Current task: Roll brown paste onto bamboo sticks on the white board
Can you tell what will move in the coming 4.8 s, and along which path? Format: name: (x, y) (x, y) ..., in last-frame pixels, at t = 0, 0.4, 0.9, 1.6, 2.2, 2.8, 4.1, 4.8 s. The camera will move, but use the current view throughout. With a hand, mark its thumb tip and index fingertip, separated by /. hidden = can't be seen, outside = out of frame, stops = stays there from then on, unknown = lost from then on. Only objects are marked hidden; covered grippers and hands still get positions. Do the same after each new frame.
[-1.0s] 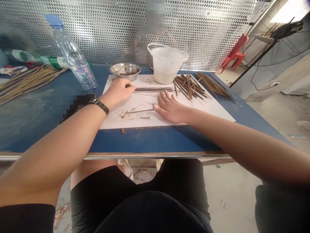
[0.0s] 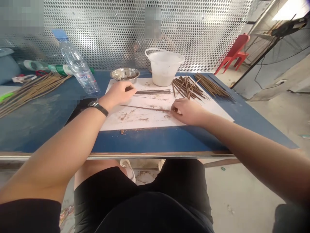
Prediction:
paste-coated bamboo stick: (147, 109) (137, 109) (132, 112) (131, 115) (134, 110) (135, 111) (136, 110) (140, 109)
left hand: (137, 91)/(135, 94) (145, 109)/(139, 97) (143, 115)/(138, 101) (158, 124)/(155, 105) (160, 114)/(159, 96) (157, 149)/(152, 114) (152, 138)/(150, 110) (161, 140)/(157, 111)
right hand: (171, 111)/(172, 113) (156, 101)/(162, 106) (156, 101)/(165, 106) (161, 82)/(163, 101) (164, 80)/(165, 100) (160, 83)/(163, 101) (156, 93)/(162, 105) (156, 95)/(163, 106)

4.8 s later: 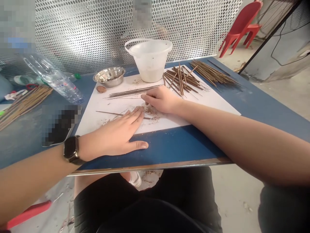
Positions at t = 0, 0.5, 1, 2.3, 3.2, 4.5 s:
paste-coated bamboo stick: (123, 115) (122, 119) (124, 122) (129, 122) (134, 114) (136, 117)
left hand: (148, 149)/(145, 114) (152, 159)/(147, 120) (155, 180)/(151, 130) (165, 188)/(157, 131) (118, 102)/(119, 99) (121, 104)/(122, 104)
right hand: (141, 96)/(150, 107) (141, 98)/(154, 105) (141, 99)/(155, 104) (142, 99)/(155, 103) (139, 112)/(147, 113) (126, 114)/(140, 98)

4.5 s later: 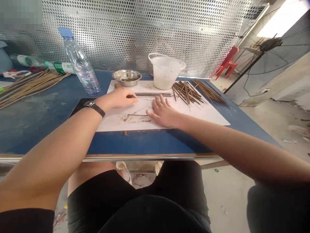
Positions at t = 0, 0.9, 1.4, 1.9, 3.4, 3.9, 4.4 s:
paste-coated bamboo stick: (149, 116) (151, 117) (149, 117) (149, 120) (151, 122) (151, 123) (161, 123)
left hand: (140, 102)/(137, 103) (146, 102)/(144, 100) (166, 107)/(157, 98) (154, 91)/(148, 100) (145, 90)/(140, 98) unknown
right hand: (145, 111)/(153, 100) (157, 102)/(158, 93) (163, 99)/(158, 98) (150, 112)/(149, 104) (149, 108)/(149, 99) (148, 110)/(149, 104) (182, 122)/(182, 122)

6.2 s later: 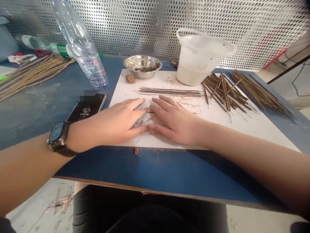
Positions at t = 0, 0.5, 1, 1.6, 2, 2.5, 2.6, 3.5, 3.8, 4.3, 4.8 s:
paste-coated bamboo stick: (157, 113) (156, 113) (158, 116) (157, 117) (156, 117) (156, 119) (156, 119) (158, 117) stops
left hand: (148, 127)/(148, 114) (148, 130)/(152, 113) (149, 130)/(152, 116) (149, 129)/(148, 119) (149, 127)/(148, 119) (146, 121)/(146, 116) (145, 120)/(145, 116) (149, 131)/(150, 120) (150, 130)/(152, 117) (152, 133)/(151, 118) (152, 135)/(153, 118)
right hand: (148, 129)/(149, 111) (151, 139)/(147, 111) (149, 143)/(145, 113) (150, 147)/(145, 114) (150, 142)/(146, 114) (147, 148)/(147, 118) (148, 147)/(147, 118) (150, 141)/(148, 112) (149, 136)/(150, 109) (148, 145)/(148, 115) (155, 141)/(153, 113)

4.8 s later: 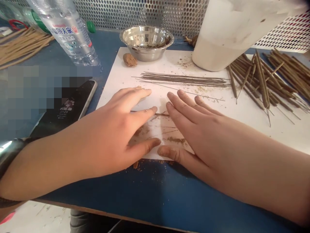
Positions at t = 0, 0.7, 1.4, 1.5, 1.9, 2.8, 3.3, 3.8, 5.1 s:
paste-coated bamboo stick: (166, 115) (165, 110) (167, 107) (167, 105) (161, 102) (163, 100) (163, 101) (161, 108) (160, 116)
left hand: (156, 141)/(158, 115) (158, 137)/(166, 106) (162, 140)/(166, 105) (160, 141)/(164, 105) (160, 134)/(164, 99) (164, 136)/(163, 103) (152, 113)/(147, 98) (150, 109)/(146, 110) (139, 104)/(143, 103)
right hand: (160, 151)/(158, 108) (159, 144)/(158, 103) (159, 141)/(157, 100) (156, 143)/(155, 101) (150, 132)/(155, 96) (152, 131)/(157, 98) (173, 102)/(167, 105) (172, 106)/(164, 112) (130, 169)/(144, 126)

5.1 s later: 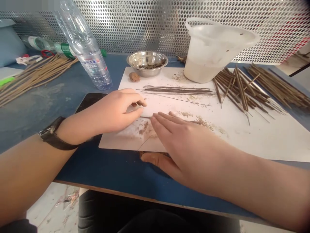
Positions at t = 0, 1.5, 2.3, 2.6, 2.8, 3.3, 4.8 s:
paste-coated bamboo stick: (160, 118) (160, 114) (164, 124) (160, 117) (160, 115) (160, 113) (157, 110)
left hand: (143, 110)/(146, 109) (147, 120)/(152, 117) (147, 120)/(149, 120) (144, 120)/(150, 118) (146, 120)/(150, 119) (154, 131)/(153, 123) (150, 127)/(146, 121)
right hand: (138, 158)/(148, 128) (142, 153)/(149, 115) (138, 173)/(144, 126) (139, 157)/(145, 116) (143, 145)/(147, 108) (147, 139)/(153, 109) (142, 138)/(149, 108)

